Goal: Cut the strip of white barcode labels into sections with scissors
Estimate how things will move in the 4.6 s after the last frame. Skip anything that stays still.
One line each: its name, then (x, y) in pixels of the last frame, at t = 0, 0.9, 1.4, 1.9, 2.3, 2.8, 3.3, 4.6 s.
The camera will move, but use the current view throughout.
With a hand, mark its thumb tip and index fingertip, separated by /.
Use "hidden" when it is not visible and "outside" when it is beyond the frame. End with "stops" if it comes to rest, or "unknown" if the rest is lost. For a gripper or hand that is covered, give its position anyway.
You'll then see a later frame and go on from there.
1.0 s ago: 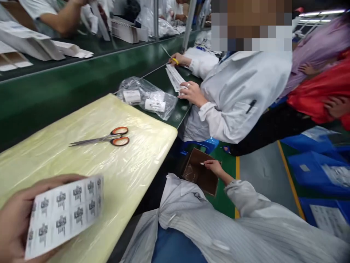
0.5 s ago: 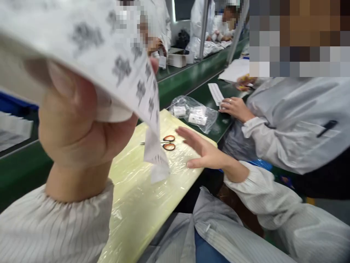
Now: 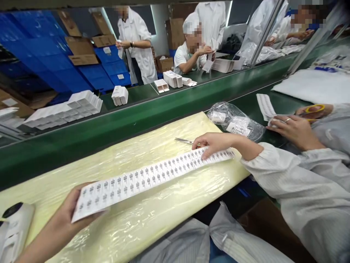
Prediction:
orange and black scissors: (189, 142) (204, 131) (220, 234) (194, 225) (194, 222) (190, 227) stops
long white barcode label strip: (150, 178) (176, 184) (169, 189) (164, 191) (160, 192) (157, 193) stops
left hand: (103, 203)/(96, 190) (110, 222)/(134, 183) (108, 224)/(103, 190) unknown
right hand: (203, 160)/(194, 151) (204, 139)/(206, 139) (214, 258)/(224, 260) (188, 224)/(194, 243) (188, 221)/(194, 239) (184, 224)/(189, 242) (178, 227)/(186, 246) (178, 228)/(189, 245)

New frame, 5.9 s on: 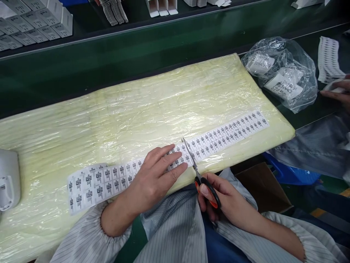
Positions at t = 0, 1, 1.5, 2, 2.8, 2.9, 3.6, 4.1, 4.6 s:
orange and black scissors: (198, 176) (216, 175) (215, 139) (214, 129) (186, 147) (208, 121) (229, 88) (211, 93) (215, 104)
long white barcode label strip: (123, 178) (110, 181) (125, 173) (133, 169) (143, 157) (152, 148) (184, 118) (184, 124) (157, 135)
left hand: (174, 172)/(186, 166) (176, 181)/(183, 167) unknown
right hand: (197, 181)/(201, 195) (216, 187)/(208, 189) (222, 145)/(221, 133) (204, 140)/(212, 133) (202, 152)/(195, 139) (215, 131)/(212, 115) (223, 99)/(232, 89) (221, 103)/(225, 89) (219, 112)/(222, 101)

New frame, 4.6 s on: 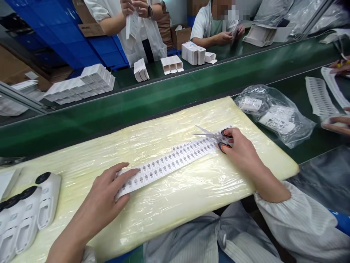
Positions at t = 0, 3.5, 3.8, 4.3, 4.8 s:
orange and black scissors: (217, 137) (229, 110) (245, 116) (224, 213) (209, 202)
long white barcode label strip: (167, 165) (183, 164) (183, 164) (185, 162) (178, 166)
right hand: (221, 145)/(223, 134) (234, 118)/(239, 109) (230, 121)/(231, 119) (225, 222)/(228, 239) (202, 213)/(213, 222)

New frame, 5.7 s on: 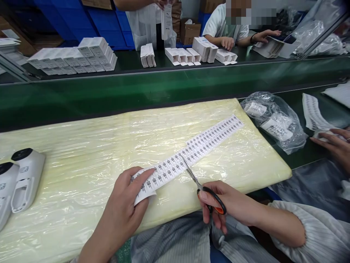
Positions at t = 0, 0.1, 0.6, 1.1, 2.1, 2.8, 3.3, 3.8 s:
orange and black scissors: (201, 188) (201, 188) (201, 187) (197, 179) (208, 168) (243, 112) (243, 170) (207, 198)
long white barcode label strip: (183, 159) (184, 159) (184, 159) (161, 178) (181, 211) (175, 154) (181, 157) (179, 163)
right hand: (195, 197)/(204, 206) (195, 196)/(204, 204) (194, 196)/(206, 203) (190, 189)/(203, 199) (207, 195)/(191, 179) (239, 122)/(246, 114) (249, 174)/(233, 180) (205, 201)/(210, 216)

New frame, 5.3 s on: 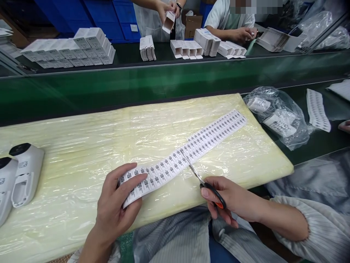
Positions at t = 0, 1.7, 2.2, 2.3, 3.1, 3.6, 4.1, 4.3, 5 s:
orange and black scissors: (202, 183) (220, 167) (258, 105) (253, 105) (237, 206) (208, 190) (205, 185) (205, 185) (203, 177)
long white barcode label strip: (172, 165) (192, 230) (191, 150) (184, 153) (195, 147) (197, 149) (195, 149) (195, 150) (174, 166)
right hand: (195, 193)/(206, 198) (219, 204)/(203, 184) (244, 113)/(257, 108) (243, 111)/(252, 107) (245, 217)/(234, 216) (207, 194)/(209, 206) (200, 194)/(208, 200) (199, 194)/(207, 200) (198, 188)/(207, 193)

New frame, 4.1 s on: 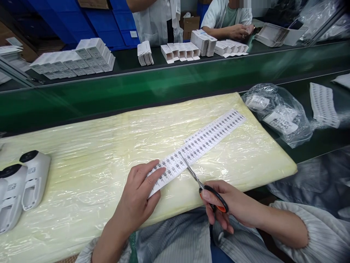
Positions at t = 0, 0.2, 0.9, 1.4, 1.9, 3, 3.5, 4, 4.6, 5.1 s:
orange and black scissors: (202, 187) (202, 187) (200, 179) (199, 177) (218, 159) (269, 112) (249, 104) (252, 157) (211, 196) (205, 190)
long white barcode label strip: (191, 151) (191, 152) (171, 168) (163, 176) (185, 198) (193, 153) (189, 151) (192, 149) (194, 147) (194, 147)
left hand: (154, 184)/(165, 170) (154, 184)/(165, 170) (155, 184)/(165, 171) (153, 187)/(164, 174) (173, 212)/(189, 204) (155, 183)/(166, 170) (155, 178)/(165, 168) (159, 176)/(168, 167) stops
right hand: (196, 196)/(206, 202) (195, 196)/(205, 202) (193, 190)/(204, 194) (195, 183)/(202, 190) (206, 186)/(203, 176) (244, 128)/(253, 121) (238, 114)/(249, 110) (258, 165)/(241, 172) (213, 198)/(215, 219) (203, 191)/(208, 209)

